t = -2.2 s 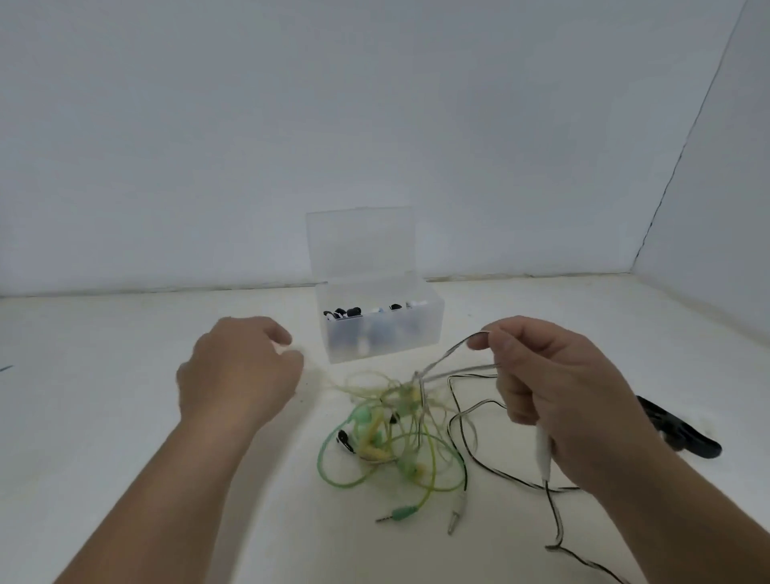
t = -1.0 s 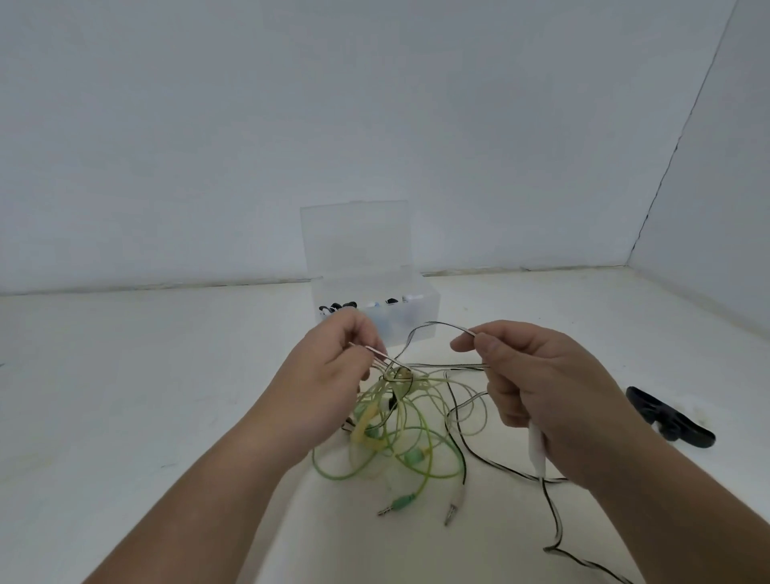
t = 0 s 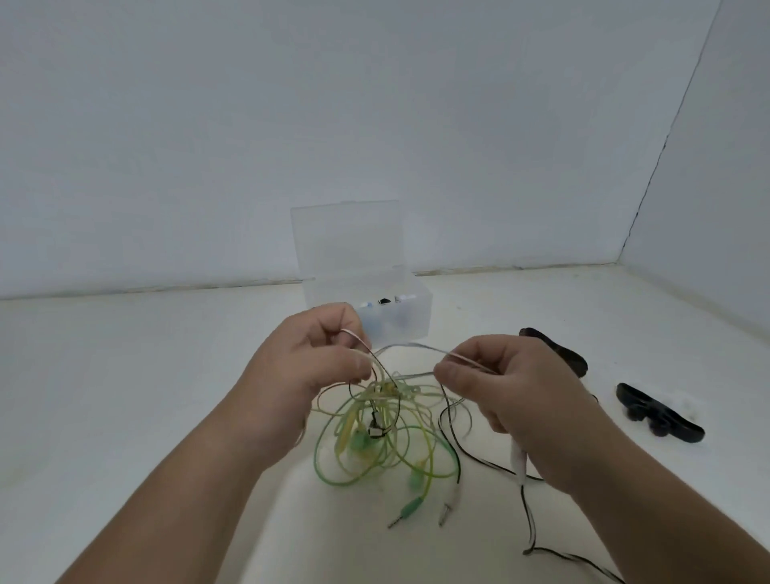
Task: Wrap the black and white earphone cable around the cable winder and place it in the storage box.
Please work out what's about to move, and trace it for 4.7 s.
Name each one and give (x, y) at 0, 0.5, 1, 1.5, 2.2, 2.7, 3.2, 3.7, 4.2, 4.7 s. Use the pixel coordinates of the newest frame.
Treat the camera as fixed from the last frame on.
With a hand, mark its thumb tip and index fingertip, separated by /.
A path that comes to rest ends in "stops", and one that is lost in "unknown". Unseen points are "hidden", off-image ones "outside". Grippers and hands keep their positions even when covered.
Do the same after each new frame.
black and white earphones: (457, 397) (449, 385) (443, 381) (443, 385) (450, 373) (454, 379) (456, 380) (462, 395) (457, 406) (480, 402)
tangled green and yellow earphones: (379, 431) (377, 421) (378, 450) (379, 461) (396, 457) (394, 451) (398, 445) (396, 445) (391, 441) (377, 419)
left hand: (370, 371)/(340, 363) (352, 298)/(306, 355) (349, 341)/(382, 350) (338, 367)/(373, 338) (421, 421)/(425, 352) (398, 388)/(411, 337) (285, 281)/(307, 297) (332, 296)/(300, 362) (386, 371)/(405, 370) (358, 339)/(363, 333)
right hand: (437, 369)/(443, 386) (442, 353)/(483, 394) (421, 399)/(480, 409) (408, 421)/(399, 423) (421, 383)/(431, 408) (429, 392)/(441, 413) (445, 382)/(461, 406) (464, 392)/(429, 370) (451, 365)/(449, 359) (468, 343)/(479, 357)

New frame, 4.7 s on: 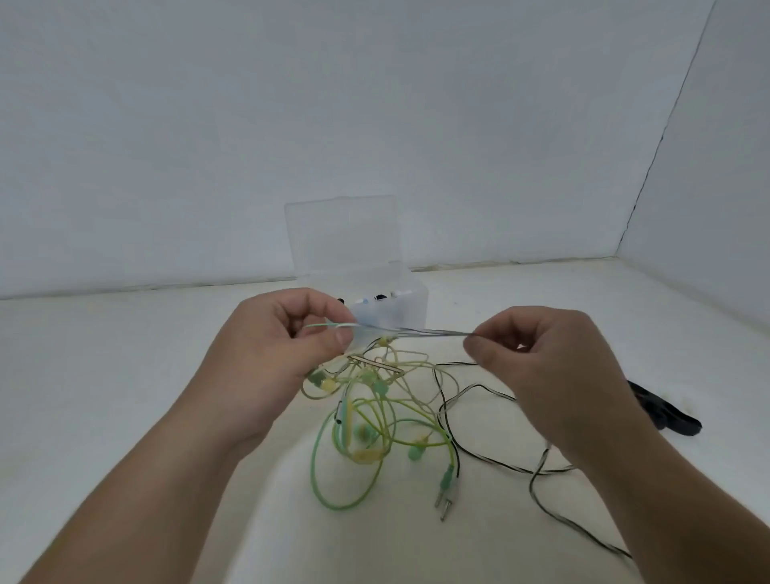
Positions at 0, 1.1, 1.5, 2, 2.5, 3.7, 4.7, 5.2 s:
black and white earphones: (475, 397) (498, 403) (516, 400) (491, 417) (436, 431) (469, 424) (476, 426) (485, 432)
tangled green and yellow earphones: (371, 415) (311, 448) (320, 448) (321, 446) (329, 441) (352, 411) (376, 445) (362, 429)
left hand: (352, 335)/(356, 329) (311, 373)/(347, 337) (360, 391)/(341, 418) (356, 343)/(353, 400) (377, 329)/(364, 405) (289, 291)/(309, 317) (419, 395)/(405, 392) (357, 376)/(352, 390)
right hand: (463, 338)/(474, 352) (541, 289)/(573, 331) (582, 266)/(569, 279) (533, 412)/(509, 413) (402, 393)/(409, 325) (446, 359)/(451, 391) (468, 343)/(440, 368) (498, 331)/(538, 346)

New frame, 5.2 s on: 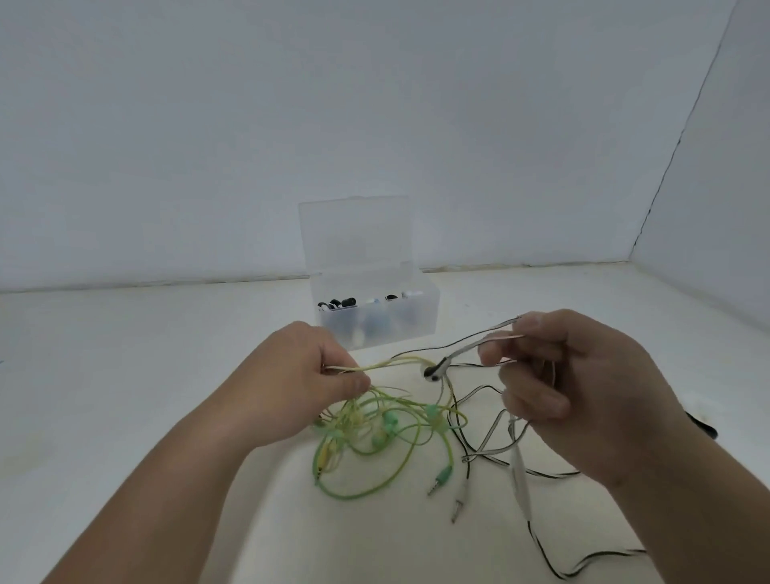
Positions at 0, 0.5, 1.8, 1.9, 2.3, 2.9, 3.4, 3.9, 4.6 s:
black and white earphones: (499, 434) (512, 441) (542, 450) (536, 450) (522, 441) (506, 447) (506, 429) (510, 472) (503, 460)
tangled green and yellow earphones: (375, 427) (356, 416) (326, 382) stops
black cable winder: hidden hidden (559, 343) (553, 342) (471, 331) (458, 377) (434, 358) (425, 332) (458, 328)
left hand: (370, 375)/(365, 389) (291, 359)/(322, 358) (458, 433)/(450, 441) (463, 428)/(459, 438) (451, 365)/(451, 375) (389, 322)/(410, 320) (435, 373)/(430, 358) (421, 341)/(420, 324) (444, 354)/(471, 345)
right hand: (514, 333)/(554, 349) (527, 306)/(527, 343) (573, 363)/(550, 345) (555, 376)/(529, 357) (481, 373)/(446, 343) (458, 351)/(447, 377) (474, 323)/(463, 355) (462, 336)/(482, 392) (456, 340)/(459, 397)

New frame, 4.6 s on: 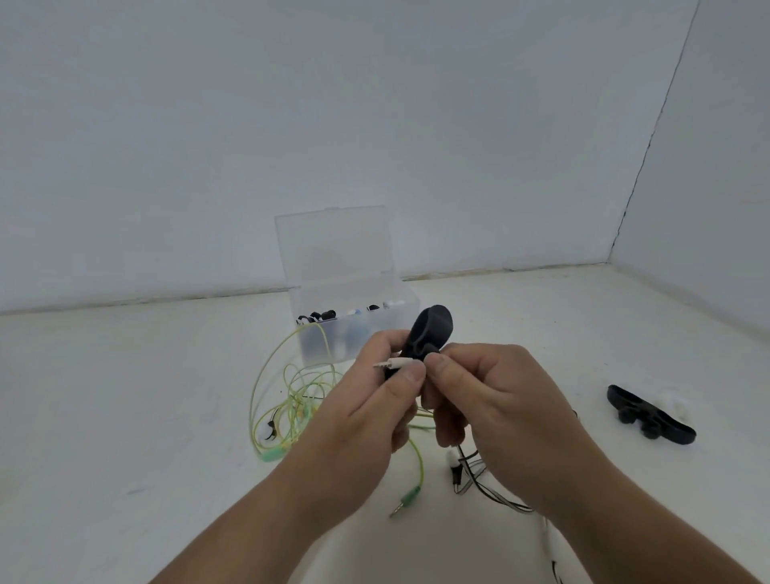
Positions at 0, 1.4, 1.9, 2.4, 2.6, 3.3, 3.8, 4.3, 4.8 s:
black and white earphones: (478, 476) (474, 472) (474, 470) (475, 469) (476, 465) (477, 468) (480, 465) (480, 468) (495, 464)
black cable winder: (420, 344) (421, 361) (423, 357) (422, 343) (431, 341) (419, 359) (425, 350) (426, 362) (418, 380)
left hand: (415, 368)/(443, 357) (413, 368)/(443, 370) (411, 350)/(437, 359) (417, 356)/(424, 373) (417, 353)/(425, 378) (410, 336)/(427, 376) (437, 361)/(429, 383) (428, 359)/(400, 336) (407, 367)/(407, 366)
right hand: (429, 353)/(432, 412) (429, 364)/(434, 408) (428, 361)/(446, 415) (422, 358)/(446, 421) (434, 366)/(452, 420) (430, 376)/(445, 419) (435, 368)/(456, 414) (430, 369)/(440, 407) (444, 380)/(438, 402)

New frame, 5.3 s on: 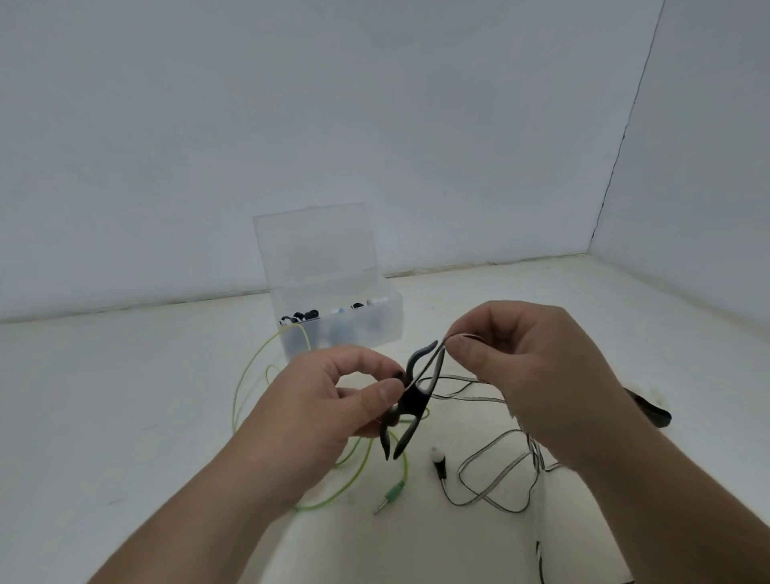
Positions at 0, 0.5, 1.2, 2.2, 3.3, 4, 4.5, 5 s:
black and white earphones: (496, 464) (462, 488) (493, 470) (490, 496) (490, 494) (494, 507) (495, 502) (498, 478)
black cable winder: (410, 400) (361, 328) (400, 388) (392, 371) (402, 383) (382, 336) (365, 350) (429, 402)
left hand: (422, 389)/(408, 380) (342, 327)/(359, 327) (389, 381)/(390, 389) (380, 366)/(380, 374) (387, 373)/(391, 376) (369, 333)/(376, 332) (351, 341)/(352, 350) (414, 397)/(419, 393)
right hand: (446, 340)/(450, 353) (386, 406)/(378, 445) (436, 354)/(440, 378) (395, 415)/(418, 429) (400, 390)/(407, 426) (418, 375)/(414, 422) (404, 406)/(401, 446) (446, 333)/(457, 364)

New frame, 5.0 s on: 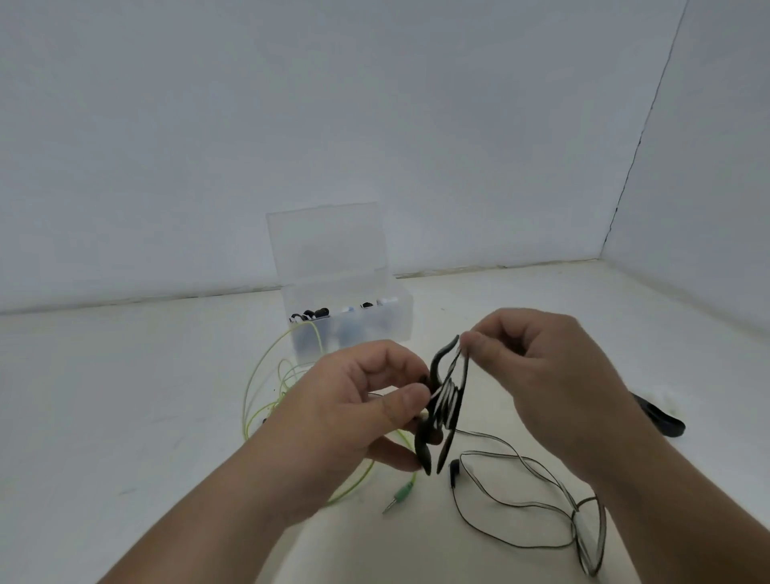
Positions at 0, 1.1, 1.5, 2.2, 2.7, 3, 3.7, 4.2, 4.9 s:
black and white earphones: (511, 482) (507, 471) (496, 502) (498, 469) (492, 495) (493, 489) (494, 491) (496, 481) (463, 430)
black cable winder: (443, 403) (435, 414) (394, 351) (435, 414) (397, 352) (393, 353) (394, 355) (416, 395) (442, 409)
left hand: (428, 398)/(433, 394) (424, 402)/(427, 401) (380, 342)/(382, 340) (420, 400)/(422, 402) (384, 343)/(391, 349) (379, 343)/(391, 349) (379, 341)/(391, 355) (410, 389)/(408, 389) (433, 401)/(431, 394)
right hand: (460, 334)/(470, 366) (457, 345)/(473, 366) (411, 399)/(409, 453) (456, 333)/(468, 366) (416, 396)/(409, 444) (415, 398)/(410, 451) (417, 416)/(447, 471) (431, 395)/(440, 433) (461, 335)/(464, 368)

